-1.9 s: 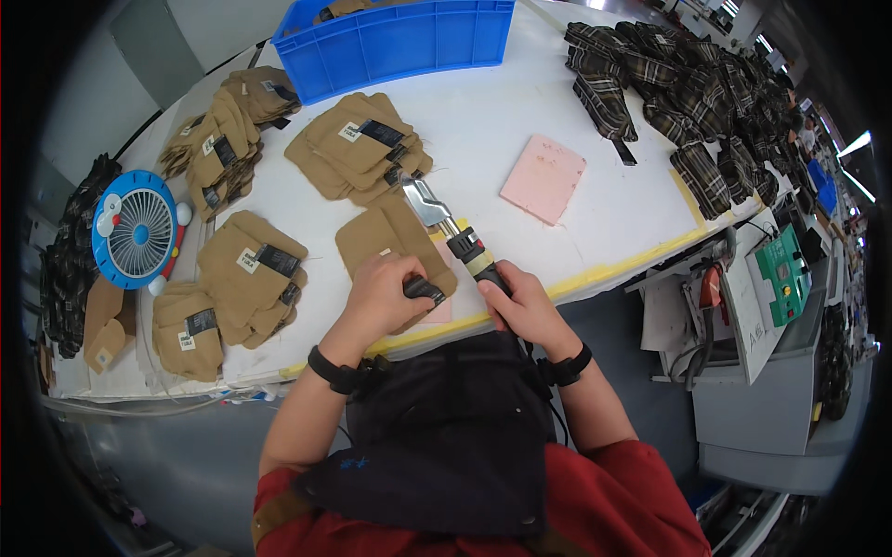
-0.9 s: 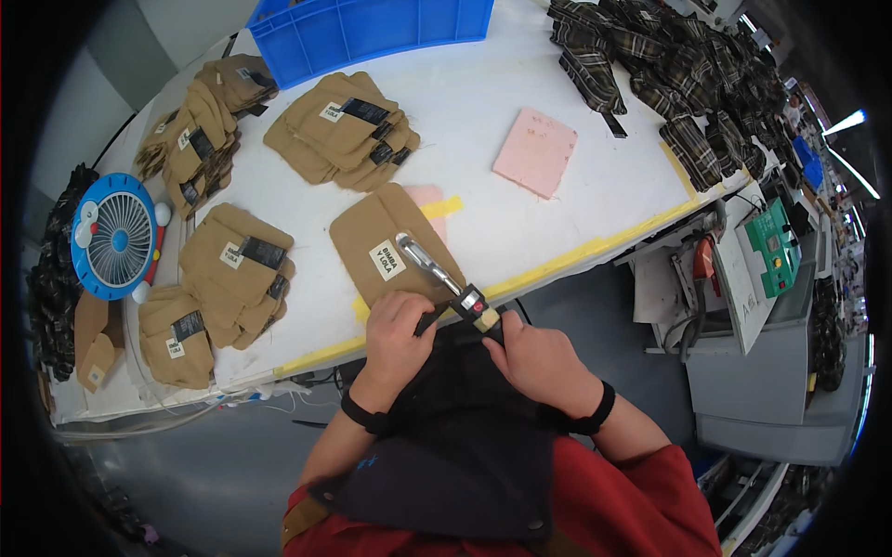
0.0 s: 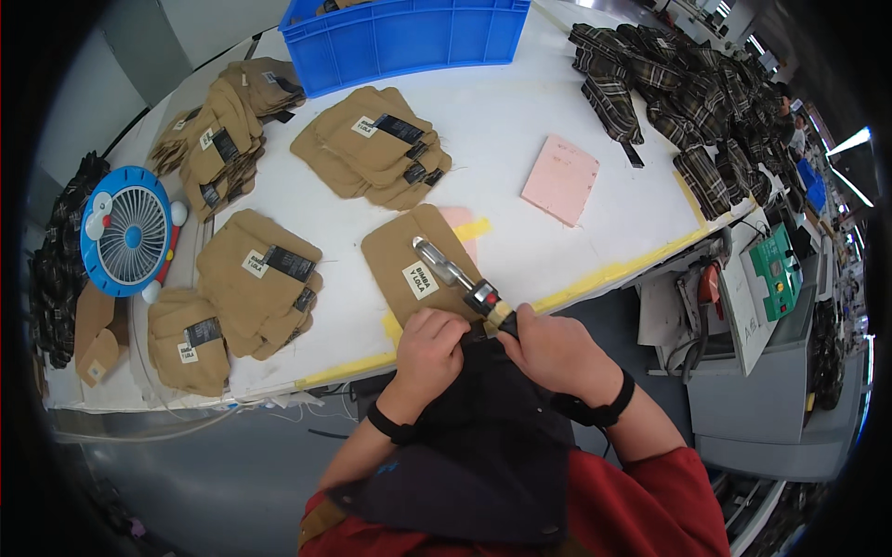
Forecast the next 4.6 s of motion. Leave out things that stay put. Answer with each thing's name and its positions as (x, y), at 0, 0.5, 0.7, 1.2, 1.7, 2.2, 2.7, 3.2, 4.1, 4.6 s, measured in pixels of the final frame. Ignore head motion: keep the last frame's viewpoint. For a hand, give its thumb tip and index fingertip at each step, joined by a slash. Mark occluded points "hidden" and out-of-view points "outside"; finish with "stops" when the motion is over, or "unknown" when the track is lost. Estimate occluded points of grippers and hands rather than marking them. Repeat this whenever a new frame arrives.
handheld heat iron with black handle: (481, 295) (460, 244) (481, 286) (476, 280) (497, 316) (499, 307) (488, 295) (500, 325) (495, 305) (478, 289)
right hand: (501, 334)/(526, 326) (483, 284)/(507, 276) (507, 323)/(531, 311) (501, 319)/(525, 308) (515, 357)/(539, 341) (522, 344)/(547, 332) (506, 333)/(531, 322) (516, 365)/(543, 354) (516, 343)/(541, 335) (500, 325)/(525, 317)

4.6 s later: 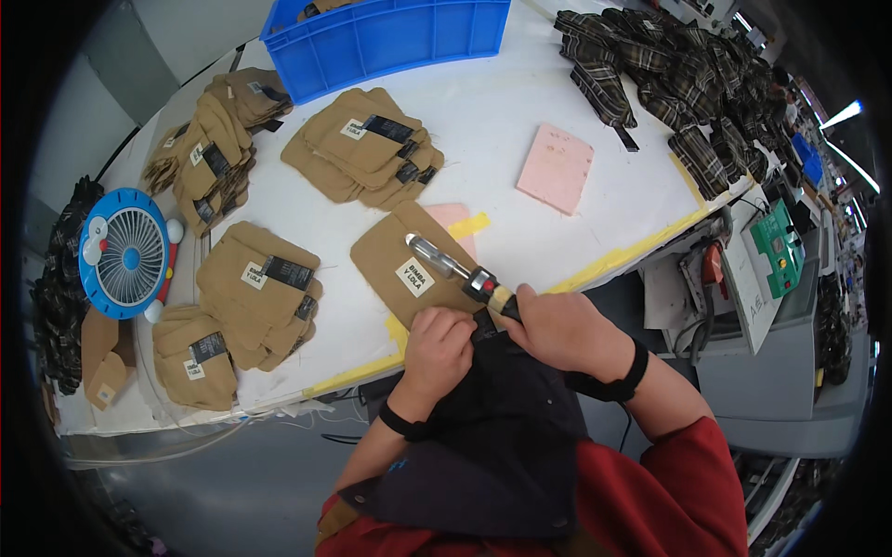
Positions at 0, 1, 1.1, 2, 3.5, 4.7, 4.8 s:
handheld heat iron with black handle: (479, 284) (478, 281) (453, 248) (499, 246) (526, 212) (496, 324) (496, 322)
tan fabric panel with labels: (417, 267) (421, 268) (423, 267) (412, 273) (261, 275) stops
tan fabric panel with labels: (362, 130) (362, 130) (362, 130) (362, 130) (417, 256) (419, 267) (419, 266)
left hand: (465, 333)/(472, 328) (461, 331)/(471, 326) (461, 329)/(471, 323) (363, 267)/(349, 255) (410, 325)/(407, 316) (449, 332)/(460, 327) (448, 332)/(459, 328)
right hand: (505, 319)/(529, 310) (502, 321)/(526, 310) (479, 289)/(503, 279) (519, 279)/(536, 278) (531, 252)/(535, 265) (519, 364)/(536, 344) (518, 365)/(536, 346)

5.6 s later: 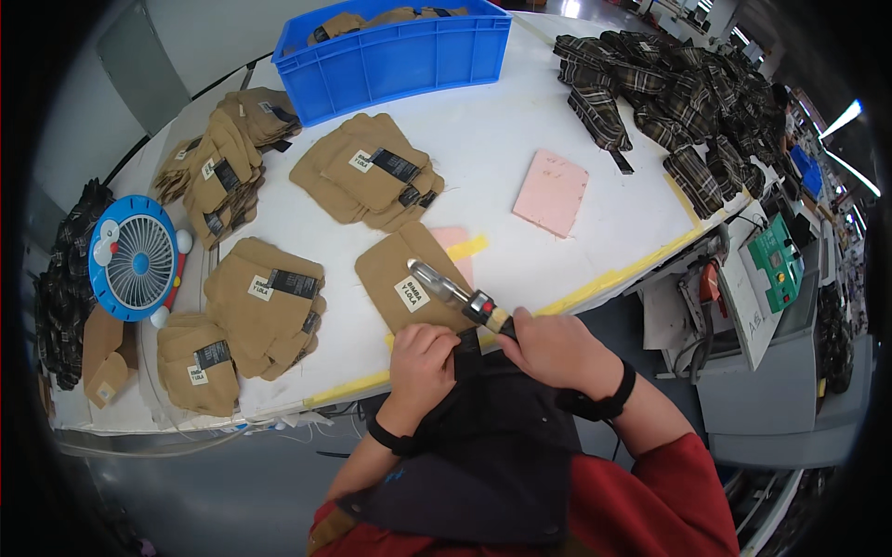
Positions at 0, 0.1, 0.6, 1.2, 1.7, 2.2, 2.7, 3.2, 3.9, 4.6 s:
handheld heat iron with black handle: (478, 305) (453, 267) (494, 329) (486, 321) (493, 337) (490, 328) (444, 254) (451, 258) (447, 252) (522, 320)
right hand: (501, 341)/(526, 332) (473, 299)/(499, 293) (511, 366)/(538, 359) (499, 360)/(525, 346) (507, 377)/(532, 365) (505, 367)/(530, 352) (463, 287)/(489, 282) (469, 294)/(498, 287) (463, 282)/(493, 278) (547, 352)/(571, 334)

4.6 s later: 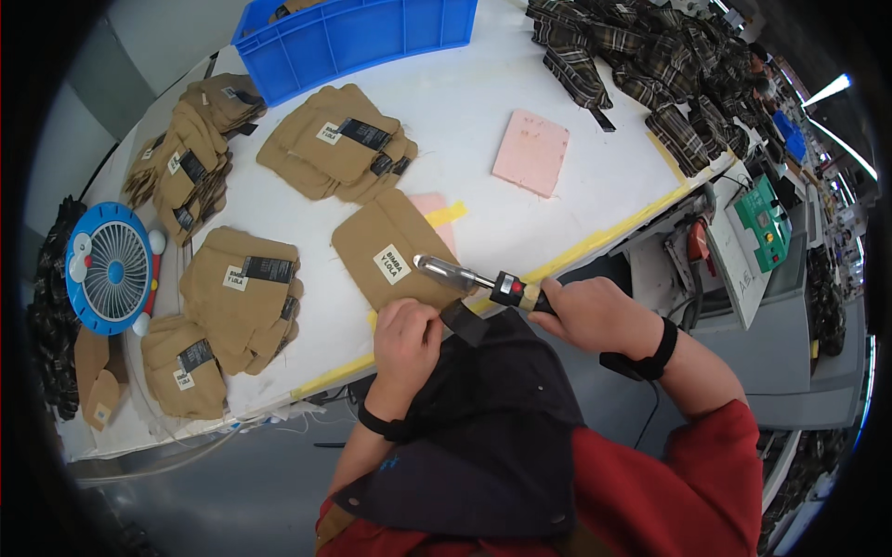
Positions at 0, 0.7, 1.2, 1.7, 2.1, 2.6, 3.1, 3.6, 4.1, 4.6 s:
handheld heat iron with black handle: (506, 288) (436, 238) (470, 303) (411, 203) (433, 181) (437, 183) (457, 189) (434, 189) (444, 184) (467, 185)
tan fabric panel with labels: (399, 256) (395, 260) (385, 261) (377, 260) (374, 254) (353, 259) (256, 284) (255, 283) (253, 280) (249, 275)
left hand: (437, 318)/(434, 316) (434, 319)/(431, 317) (413, 320)/(408, 319) (363, 257)/(358, 240) (364, 246)/(363, 212) (328, 241)/(316, 207) (211, 280)/(197, 265) (358, 438)/(408, 380) (388, 435)/(485, 420) (413, 227)/(401, 201)
right hand: (536, 319)/(558, 299) (460, 271)/(489, 257) (489, 338)/(513, 322) (430, 234)/(447, 229) (448, 220)/(449, 216) (454, 225)/(452, 224) (468, 230)/(472, 237) (452, 230)/(452, 229) (457, 226)/(458, 230) (478, 227)/(481, 233)

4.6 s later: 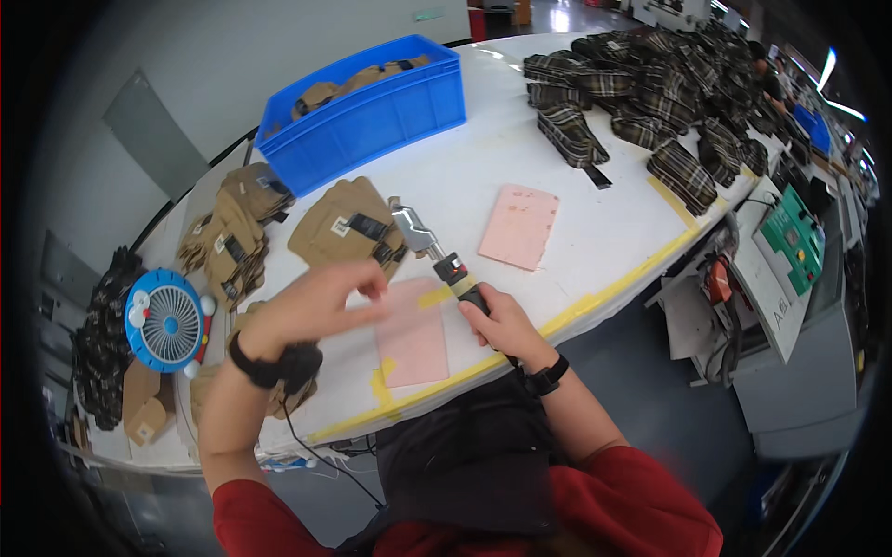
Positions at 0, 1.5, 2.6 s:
tan fabric panel with labels: (346, 230) (344, 235) (389, 340)
left hand: (384, 317)/(376, 295) (369, 238)/(354, 229) (412, 373)/(403, 373)

